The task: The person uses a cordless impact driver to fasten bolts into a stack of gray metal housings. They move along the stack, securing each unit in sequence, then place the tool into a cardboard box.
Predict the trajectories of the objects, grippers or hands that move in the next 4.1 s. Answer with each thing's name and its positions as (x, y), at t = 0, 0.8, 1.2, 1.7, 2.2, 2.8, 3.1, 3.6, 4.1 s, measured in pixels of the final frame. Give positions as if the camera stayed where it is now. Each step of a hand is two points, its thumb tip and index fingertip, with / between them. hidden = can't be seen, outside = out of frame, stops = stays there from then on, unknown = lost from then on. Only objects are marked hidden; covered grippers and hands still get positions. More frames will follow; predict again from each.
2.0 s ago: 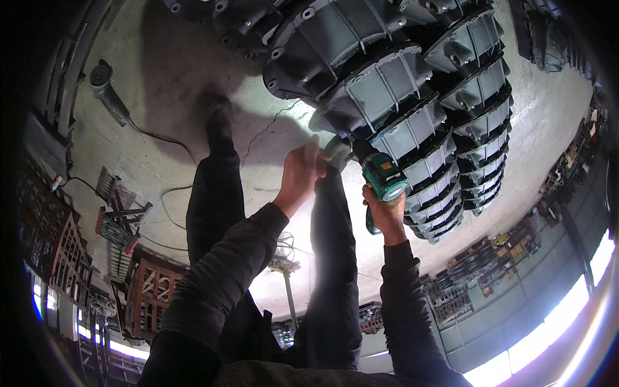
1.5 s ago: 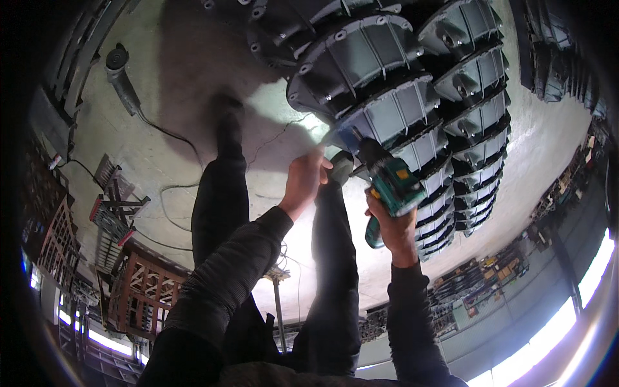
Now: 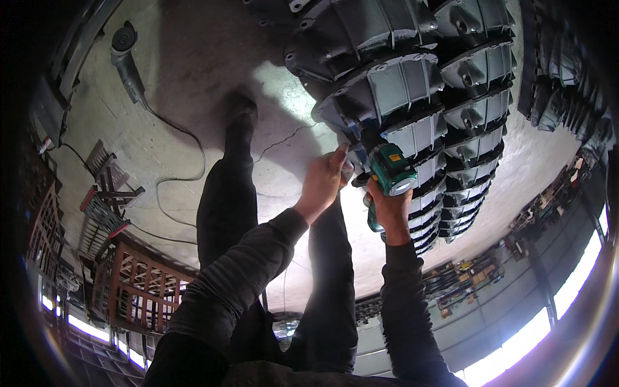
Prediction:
green cordless impact driver: (390, 167) (434, 191) (465, 131) (469, 127) (468, 125) (467, 124) (465, 123) (472, 98) (470, 61)
left hand: (343, 147)/(347, 173) (341, 155)/(342, 177) (348, 148)/(348, 171) (354, 147)/(353, 170) (359, 150)/(357, 175) (360, 155)/(357, 178) (358, 158)/(354, 181) (353, 155)/(351, 177) (352, 144)/(351, 168)
right hand: (369, 179)/(372, 180) (413, 198)/(419, 187) (448, 137)/(448, 130) (453, 133)/(452, 131) (451, 135)/(451, 131) (448, 133)/(449, 128) (449, 136)/(450, 130) (453, 109)/(451, 101) (449, 67)/(448, 62)

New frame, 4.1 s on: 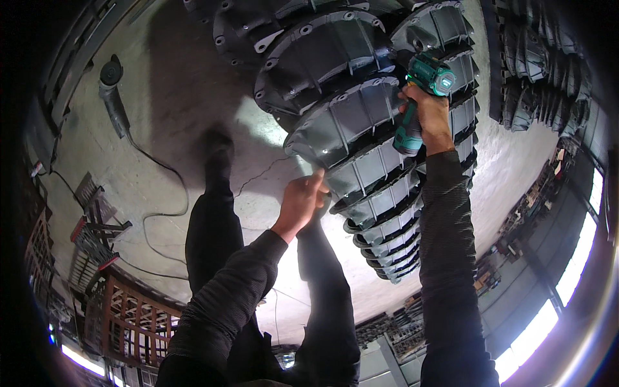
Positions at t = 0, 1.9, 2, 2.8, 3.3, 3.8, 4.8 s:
green cordless impact driver: (427, 77) (433, 78) (437, 79) (351, 138) (349, 128) (350, 125) (355, 112)
left hand: (321, 172)/(324, 195) (317, 174)/(321, 197) (317, 173)/(321, 197) (313, 169)/(322, 191) (306, 164)/(317, 186) (307, 159)/(318, 184) (318, 173)/(323, 170)
right hand: (407, 87)/(406, 82) (417, 94)/(415, 91) (421, 95)/(419, 91) (330, 164)/(330, 156) (324, 153)/(328, 145) (329, 147)/(335, 143) (338, 140)/(340, 135)

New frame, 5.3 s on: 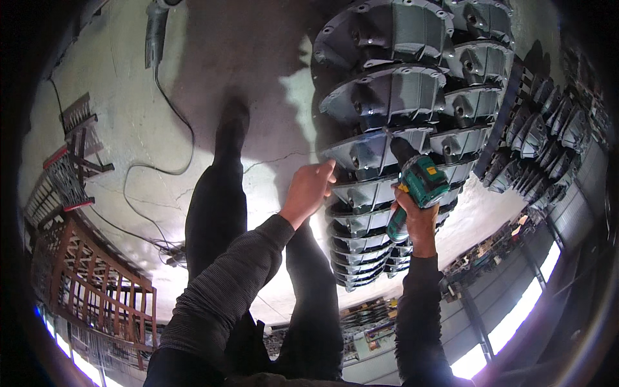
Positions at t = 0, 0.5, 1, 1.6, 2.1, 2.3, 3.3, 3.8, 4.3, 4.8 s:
green cordless impact driver: (421, 180) (417, 83) (421, 83) (422, 93) (411, 97) (403, 94) (373, 86) (471, 106) stops
left hand: (333, 163)/(331, 184) (335, 150)/(333, 173) (333, 135)/(336, 161) (337, 121)/(342, 150) (312, 106)/(319, 127) (310, 104)/(318, 125) (315, 73)/(316, 114) (313, 62)/(294, 89) (348, 59)/(323, 79) (375, 70)/(358, 77)
right hand: (398, 186)/(402, 176) (390, 97)/(393, 93) (394, 100)/(397, 95) (393, 107)/(397, 104) (391, 116)/(398, 115) (389, 111)/(394, 112) (374, 105)/(382, 94) (453, 105)/(452, 104) (452, 96)/(450, 97) (452, 104)/(452, 105)

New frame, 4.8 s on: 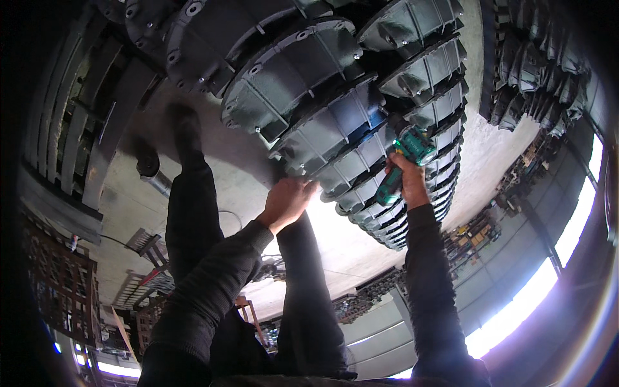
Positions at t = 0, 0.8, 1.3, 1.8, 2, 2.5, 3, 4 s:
green cordless impact driver: (413, 146) (412, 147) (411, 144) (423, 148) (422, 121) (406, 96) stops
left hand: (315, 186)/(308, 191) (321, 194)/(321, 191) (317, 191)/(314, 191) (312, 185)/(312, 181) (311, 182)/(310, 179) (312, 175)/(306, 177) (320, 171)/(309, 181) (316, 179)/(304, 186)
right hand: (393, 155)/(395, 153) (392, 154)/(393, 154) (392, 156)/(395, 149) (404, 158)/(405, 148) (400, 138)/(401, 129) (383, 112)/(383, 108) (384, 113)/(386, 112) (383, 109)/(384, 107)

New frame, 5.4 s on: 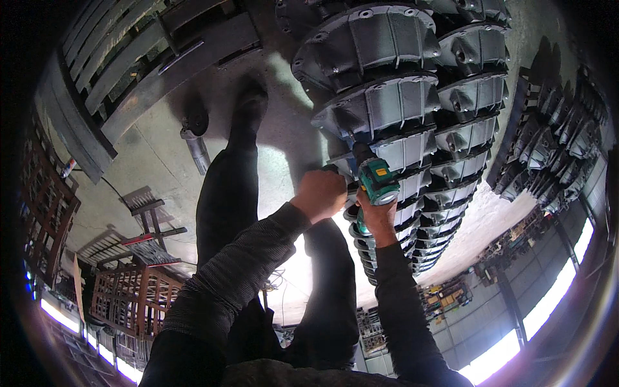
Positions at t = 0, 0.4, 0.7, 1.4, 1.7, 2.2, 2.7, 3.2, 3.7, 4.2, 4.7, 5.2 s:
green cordless impact driver: (376, 179) (376, 181) (375, 181) (380, 196) (453, 141) (464, 93) (469, 93) (469, 94) (468, 90) (470, 89) (395, 123) (384, 117)
left hand: (341, 194)/(334, 192) (341, 195)/(334, 196) (339, 197)/(333, 198) (333, 193)/(330, 192) (338, 194)/(329, 194) (340, 183)/(336, 185) (346, 183)/(340, 184) (349, 184)/(342, 184) (345, 187)/(340, 188) (347, 184)/(339, 185) (349, 178)/(343, 180) (344, 177)/(338, 180)
right hand: (358, 191)/(361, 190) (356, 191)/(363, 193) (356, 190)/(363, 191) (366, 207)/(374, 197) (427, 149)/(433, 139) (443, 99)/(444, 96) (449, 105)/(450, 101) (450, 104)/(449, 101) (449, 101)/(448, 100) (452, 102)/(452, 101) (376, 147)/(380, 135) (358, 137)/(363, 134)

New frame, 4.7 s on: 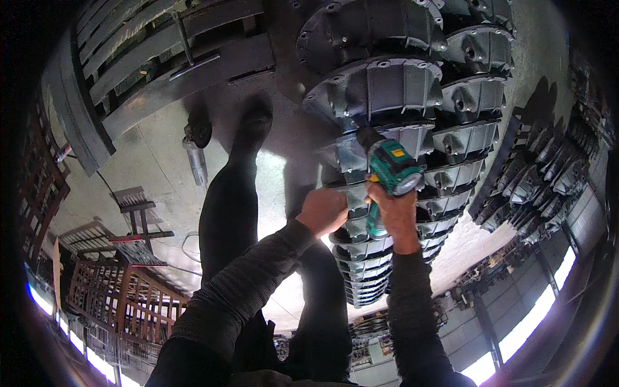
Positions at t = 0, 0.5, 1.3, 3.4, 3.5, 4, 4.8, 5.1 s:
green cordless impact driver: (392, 166) (382, 161) (381, 165) (366, 85) (366, 82) (361, 85) (359, 105) (358, 107)
right hand: (372, 187)/(376, 175) (357, 177)/(361, 173) (356, 177)/(370, 174) (343, 101)/(343, 111) (342, 97)/(342, 106) (342, 96)/(338, 109) (329, 111)/(333, 110) (325, 104)/(336, 105)

